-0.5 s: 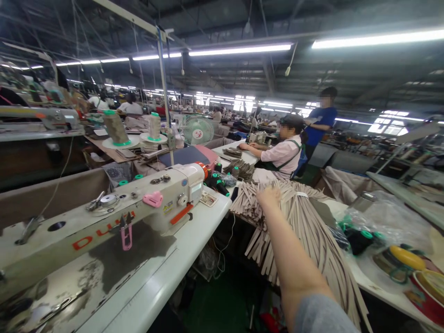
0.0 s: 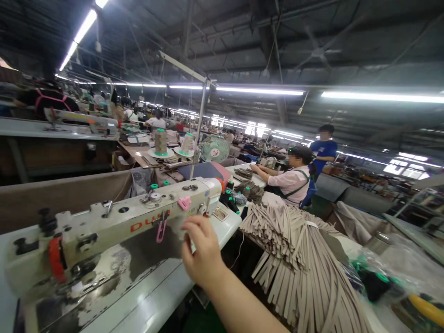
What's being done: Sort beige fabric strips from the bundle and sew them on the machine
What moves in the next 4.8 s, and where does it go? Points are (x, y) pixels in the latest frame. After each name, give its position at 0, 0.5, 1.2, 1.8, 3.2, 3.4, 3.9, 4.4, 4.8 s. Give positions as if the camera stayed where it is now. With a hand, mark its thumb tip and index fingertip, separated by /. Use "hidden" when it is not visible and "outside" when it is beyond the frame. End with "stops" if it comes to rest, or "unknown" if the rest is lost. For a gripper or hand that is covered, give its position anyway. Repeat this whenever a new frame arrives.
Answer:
right hand: (188, 240)/(181, 228) outside unknown

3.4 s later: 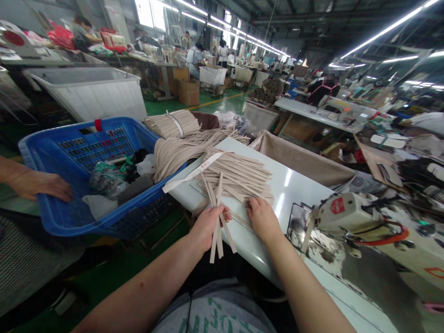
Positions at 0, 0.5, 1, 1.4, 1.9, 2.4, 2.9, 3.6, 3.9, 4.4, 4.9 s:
bunch of beige fabric strips: (218, 215) (222, 213) (213, 224) (217, 227) (218, 223) (220, 224) (216, 221) (217, 226) stops
right hand: (249, 207)/(248, 203) (235, 217)/(236, 221) (252, 208)/(249, 205) (246, 222)/(244, 221) (244, 202)/(244, 203) (242, 219)/(240, 220) (244, 205)/(246, 196) (244, 209)/(245, 211) (247, 206)/(247, 208) (250, 205)/(251, 207) (248, 213)/(250, 210)

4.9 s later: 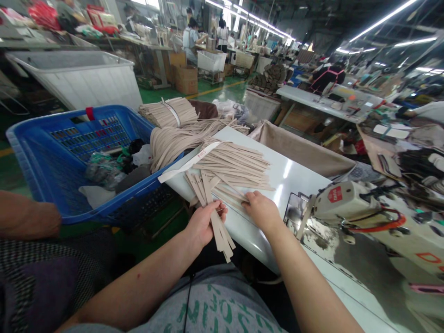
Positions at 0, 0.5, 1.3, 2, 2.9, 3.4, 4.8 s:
bunch of beige fabric strips: (214, 215) (213, 215) (211, 222) (213, 229) (190, 227) (203, 224) (185, 232)
left hand: (220, 202)/(220, 201) (220, 203)/(220, 202) (218, 210)/(217, 210) (223, 214)/(223, 216) (196, 209)/(200, 208) (213, 214)/(211, 203) (191, 223)/(189, 236)
right hand: (246, 203)/(248, 200) (247, 203)/(246, 197) (232, 217)/(239, 203) (227, 229)/(229, 227) (243, 195)/(245, 188) (245, 202)/(244, 199) (243, 192)/(246, 199)

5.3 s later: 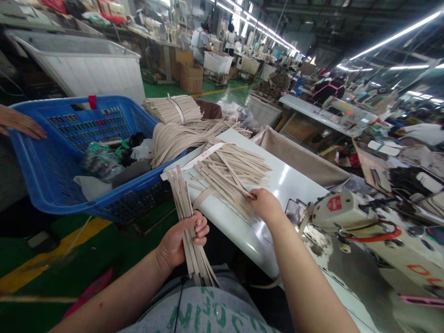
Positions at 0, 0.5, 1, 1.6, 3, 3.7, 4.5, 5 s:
bunch of beige fabric strips: (189, 228) (188, 227) (188, 227) (194, 228) (206, 223) stops
left hand: (198, 218)/(195, 225) (196, 218)/(195, 224) (198, 217)/(196, 223) (202, 218)/(202, 222) (215, 212)/(217, 209) stops
right hand: (250, 197)/(249, 200) (241, 191)/(245, 188) (248, 187)/(247, 188) (246, 193)/(246, 192) (244, 196)/(244, 197) (238, 198)/(239, 199) stops

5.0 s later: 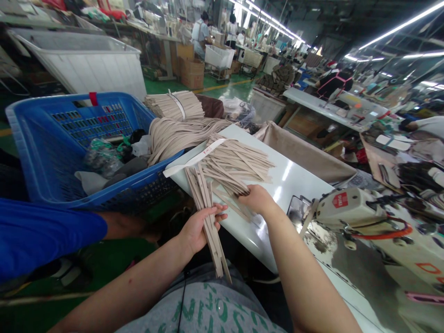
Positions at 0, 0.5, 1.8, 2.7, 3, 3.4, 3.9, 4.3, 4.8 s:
right hand: (240, 197)/(241, 197) (238, 200)/(240, 196) (240, 198)/(244, 195) (242, 197)/(243, 191) (240, 202)/(243, 198) (240, 207)/(240, 203) (237, 207)/(240, 186) (236, 210)/(238, 193) (237, 216)/(236, 199)

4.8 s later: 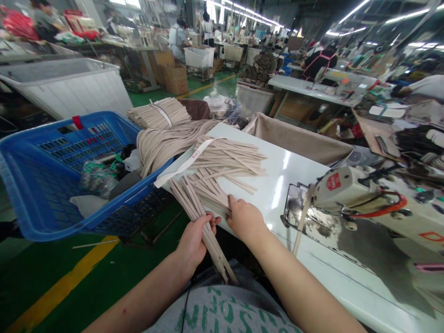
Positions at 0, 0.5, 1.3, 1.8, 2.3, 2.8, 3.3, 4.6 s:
bunch of beige fabric strips: (205, 229) (207, 229) (206, 231) (204, 232) (205, 235) (204, 233) (204, 234) (145, 232)
few beige fabric strips: hidden hidden hidden hidden hidden hidden (219, 176) (242, 171)
left hand: (212, 217)/(211, 214) (213, 216)/(213, 215) (213, 216)/(213, 213) (210, 218)/(211, 217) (207, 217)/(206, 219) (207, 218)/(207, 219) (208, 218)/(206, 220) (146, 224)/(150, 208)
right hand: (234, 215)/(231, 197) (226, 221)/(227, 203) (217, 243)/(210, 223) (208, 255)/(205, 223) (235, 192)/(234, 190) (240, 178)/(233, 167) (241, 180)/(237, 175) (260, 202)/(266, 214)

